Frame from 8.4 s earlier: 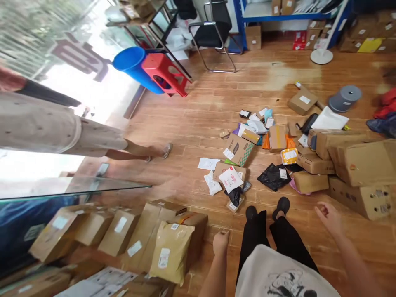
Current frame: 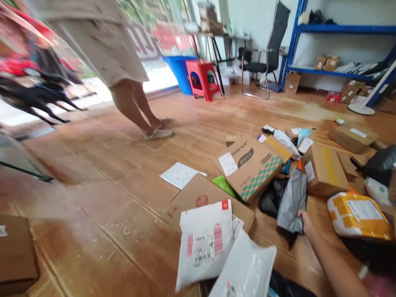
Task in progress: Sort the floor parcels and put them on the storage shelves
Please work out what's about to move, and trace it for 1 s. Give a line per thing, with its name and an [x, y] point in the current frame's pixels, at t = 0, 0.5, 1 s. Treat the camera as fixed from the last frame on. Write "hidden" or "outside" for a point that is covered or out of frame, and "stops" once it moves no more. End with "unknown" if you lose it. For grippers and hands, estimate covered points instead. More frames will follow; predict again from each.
grey plastic mailer: hidden [292, 204] [312, 228]

